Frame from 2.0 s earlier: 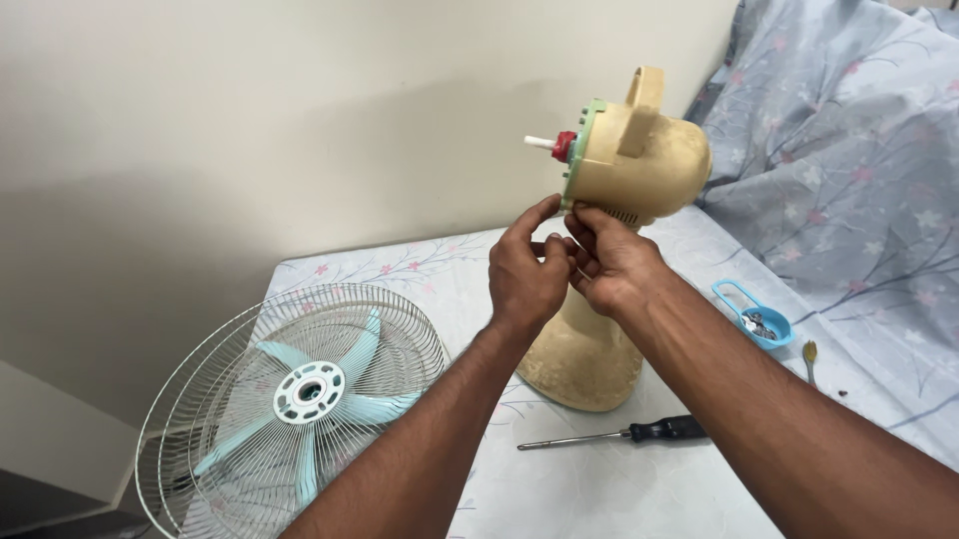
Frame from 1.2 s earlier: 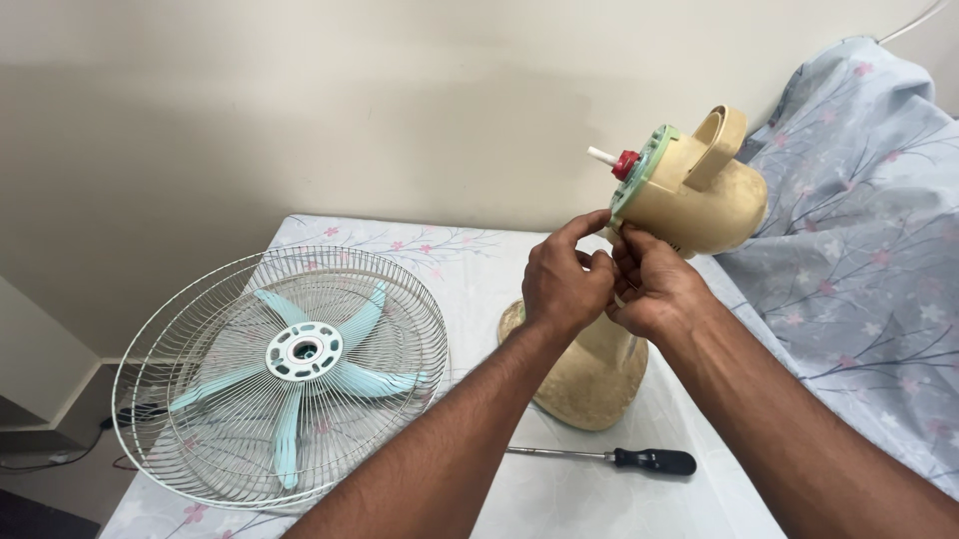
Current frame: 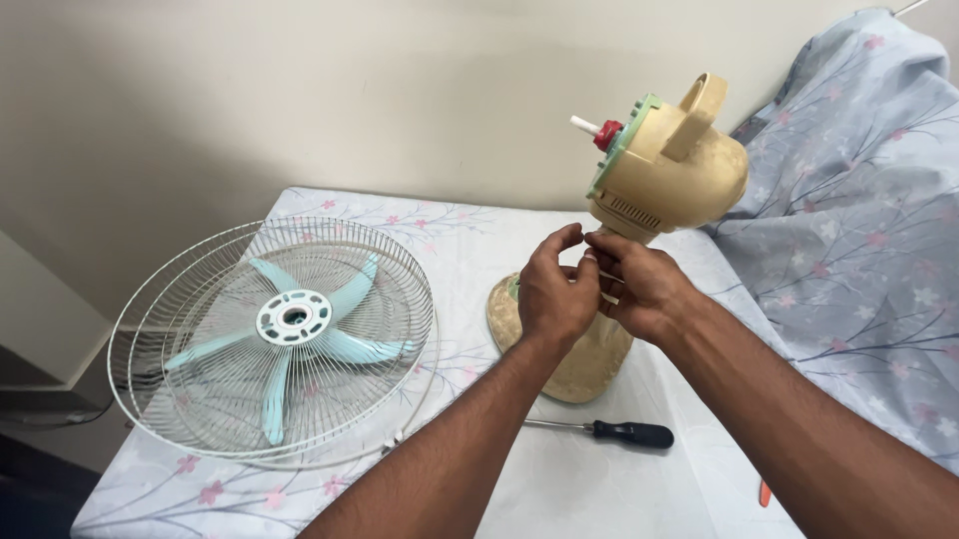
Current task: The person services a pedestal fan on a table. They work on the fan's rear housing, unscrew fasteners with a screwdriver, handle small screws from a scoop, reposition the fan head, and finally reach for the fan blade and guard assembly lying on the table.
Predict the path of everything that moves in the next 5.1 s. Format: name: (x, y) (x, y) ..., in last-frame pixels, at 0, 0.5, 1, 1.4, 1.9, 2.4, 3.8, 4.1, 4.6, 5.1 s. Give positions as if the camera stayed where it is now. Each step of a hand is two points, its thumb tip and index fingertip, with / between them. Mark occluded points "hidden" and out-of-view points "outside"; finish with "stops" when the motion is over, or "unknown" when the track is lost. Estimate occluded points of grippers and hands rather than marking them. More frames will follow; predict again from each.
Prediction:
black-handled screwdriver: (590, 428) (590, 428) (590, 428) (591, 428) (608, 353) (701, 309) (726, 266) (721, 270) (715, 260) (716, 263)
left hand: (589, 257)/(574, 227) (587, 334)/(574, 327) (562, 415)/(558, 422) (550, 419)/(550, 426) (557, 336)/(555, 339) (612, 268)/(585, 259) (614, 214)/(570, 192) (616, 213)/(571, 191) stops
right hand: (596, 238)/(591, 246) (606, 320)/(602, 320) (614, 415)/(610, 396) (628, 446)/(614, 423) (642, 379)/(630, 355) (728, 340)/(718, 319) (747, 297)/(742, 276) (740, 294)/(723, 278) (743, 294)/(738, 284) (739, 284)/(744, 285)

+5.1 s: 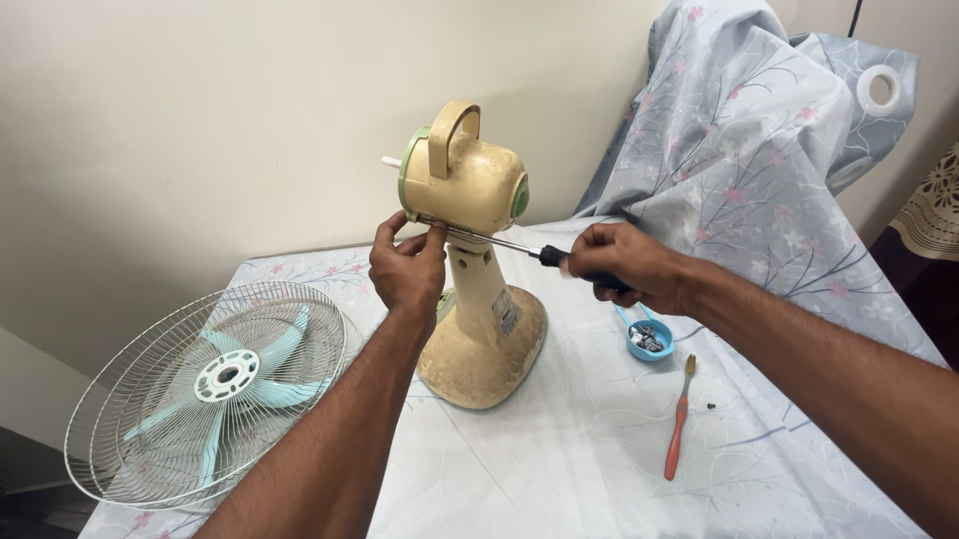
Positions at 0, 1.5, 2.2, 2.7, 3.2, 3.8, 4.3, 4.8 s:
left hand: (445, 223)/(411, 217) (443, 223)/(410, 219) (442, 221)/(411, 218) (441, 220)/(410, 216) (435, 223)/(410, 215) (427, 234)/(410, 213) (433, 239)/(410, 216) (432, 252)/(408, 213)
right hand: (565, 269)/(578, 268) (569, 235)/(577, 264) (578, 230)/(570, 256) (571, 274)/(578, 255) (570, 243)/(575, 273) (566, 274)/(569, 256) (560, 278)/(571, 250) (559, 263)/(566, 257)

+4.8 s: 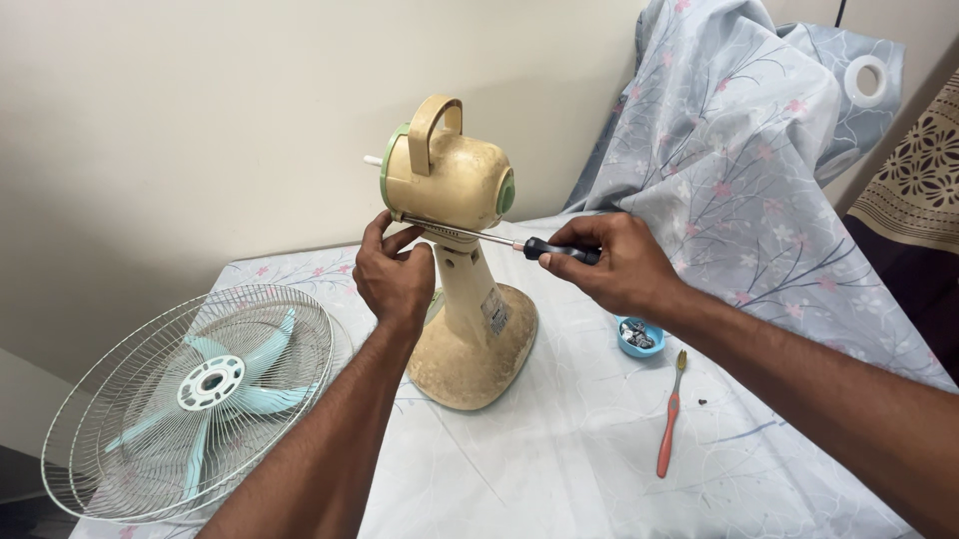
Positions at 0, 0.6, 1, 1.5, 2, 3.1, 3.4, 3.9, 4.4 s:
black-handled screwdriver: (520, 246) (520, 247) (519, 248) (522, 247) (519, 246) (517, 253) (518, 272) (476, 356) (459, 428)
left hand: (417, 252)/(391, 212) (423, 253)/(393, 212) (424, 251)/(392, 212) (429, 252)/(393, 214) (425, 248)/(393, 214) (442, 246)/(381, 213) (439, 246)/(409, 243) (439, 351)/(448, 363) (428, 421)/(443, 432)
right hand: (546, 263)/(554, 256) (553, 269)/(562, 251) (542, 264)/(548, 264) (555, 272)/(564, 254) (543, 261)/(549, 259) (541, 267)/(551, 274) (543, 292)/(553, 288) (506, 375)/(511, 355) (497, 448)/(499, 430)

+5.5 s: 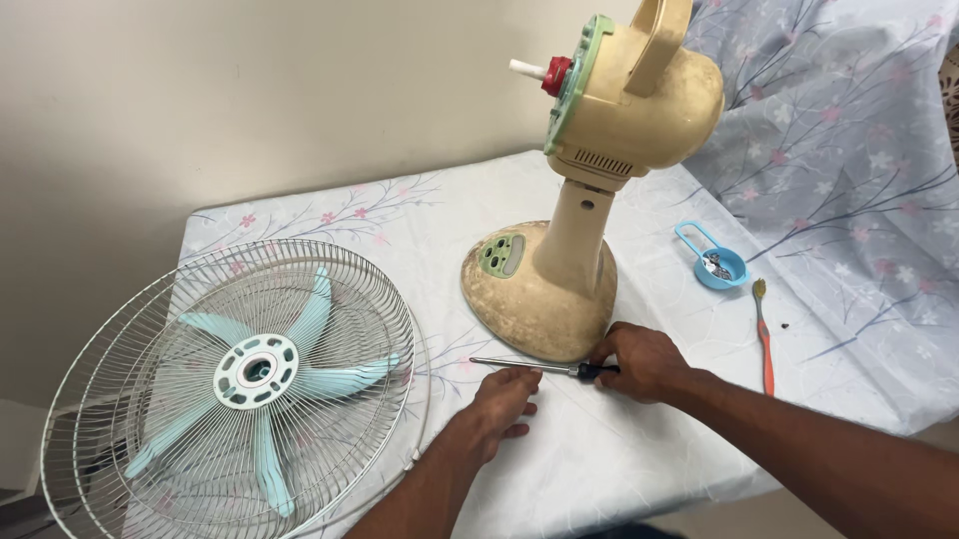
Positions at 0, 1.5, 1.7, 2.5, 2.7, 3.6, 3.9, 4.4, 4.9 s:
beige table fan body: (586, 204) (575, 199) (574, 200) (568, 182) (559, 183) (540, 204) (540, 194) stops
left hand: (537, 376)/(534, 378) (616, 194)/(563, 186) (614, 192)/(566, 186) (562, 181)/(549, 157) (552, 180)/(548, 154) (544, 199)/(531, 172) (534, 207)/(510, 192) (596, 271)/(584, 265) (696, 290)/(684, 281)
right hand: (604, 384)/(598, 366) (592, 243)/(557, 207) (589, 242)/(557, 208) (559, 211)/(549, 178) (547, 211)/(548, 172) (527, 233)/(549, 195) (542, 237)/(557, 192) (610, 278)/(616, 269) (707, 303)/(714, 302)

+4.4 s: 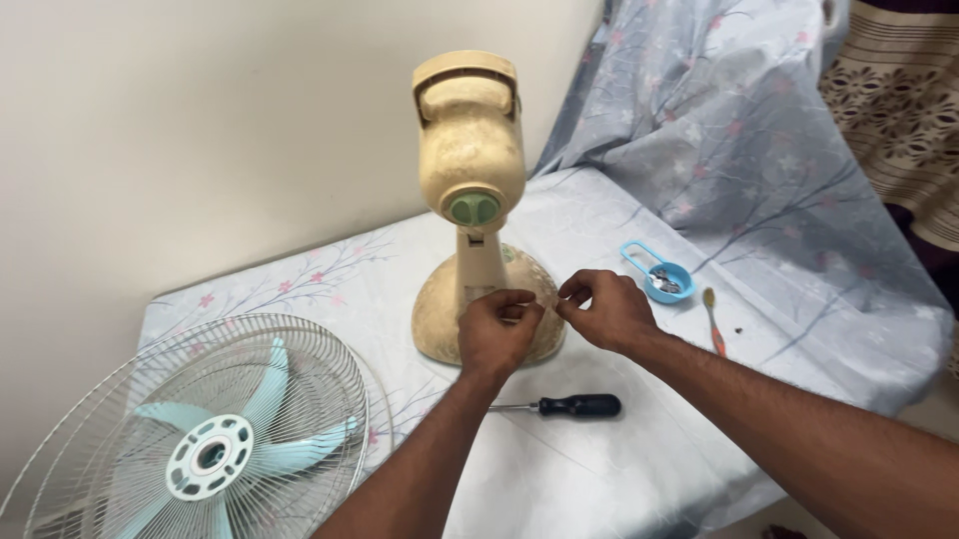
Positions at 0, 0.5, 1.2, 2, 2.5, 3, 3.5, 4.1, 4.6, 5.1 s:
beige table fan body: (478, 240) (478, 240) (478, 240) (478, 240) (478, 240) (478, 240) (478, 240) (478, 240) (478, 240) (466, 225)
small dark screw: (739, 331) (739, 332) (740, 334) (687, 262) (622, 232) (554, 201) (504, 158) (500, 152) stops
left hand: (540, 303)/(531, 298) (643, 307)/(632, 300) (740, 342)/(719, 326) (679, 266)/(679, 272) (608, 236)/(599, 242) (547, 208)/(544, 212) (530, 203)/(502, 184) (524, 208)/(497, 198) (522, 209)/(497, 200) (513, 211)/(484, 204)
right hand: (559, 307)/(566, 297) (659, 318)/(667, 315) (747, 346)/(743, 333) (699, 267)/(690, 259) (626, 234)/(626, 232) (559, 202)/(559, 199) (508, 160)/(506, 158) (500, 155)/(508, 137) (498, 153)/(503, 127) (498, 157)/(495, 139)

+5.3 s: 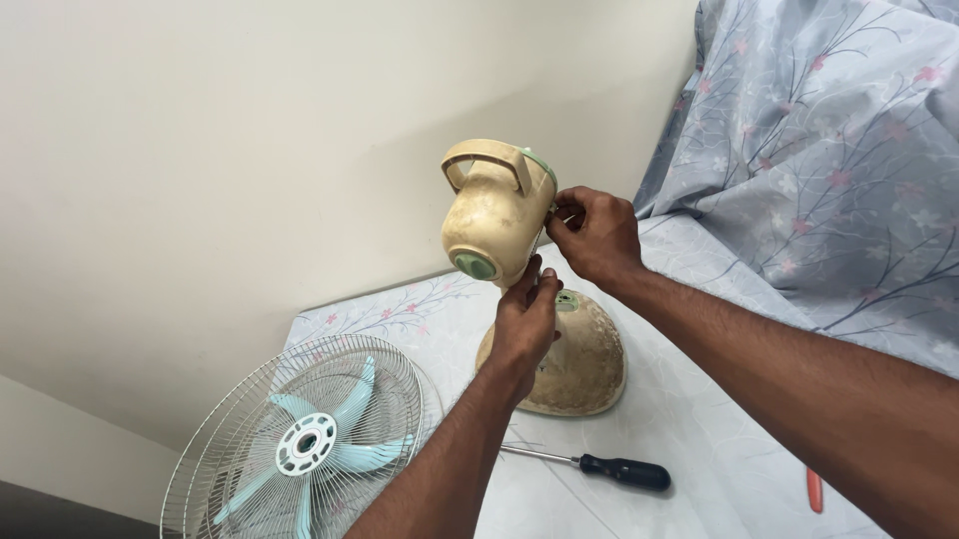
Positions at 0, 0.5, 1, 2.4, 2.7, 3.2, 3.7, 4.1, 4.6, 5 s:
left hand: (551, 273)/(537, 260) (531, 278)/(532, 268) (543, 290)/(530, 269) (578, 320)/(572, 302) (551, 308)/(535, 302) (535, 275)/(471, 274) (524, 265)/(471, 273) (517, 257)/(455, 273) (504, 247)/(460, 264) (461, 219)/(460, 231)
right hand: (548, 217)/(553, 204) (544, 229)/(556, 214) (545, 233)/(556, 214) (606, 288)/(614, 278) (578, 281)/(590, 270) (541, 271)/(554, 226) (526, 266)/(524, 226) (532, 256)/(520, 222) (521, 254)/(502, 224) (513, 239)/(514, 192)

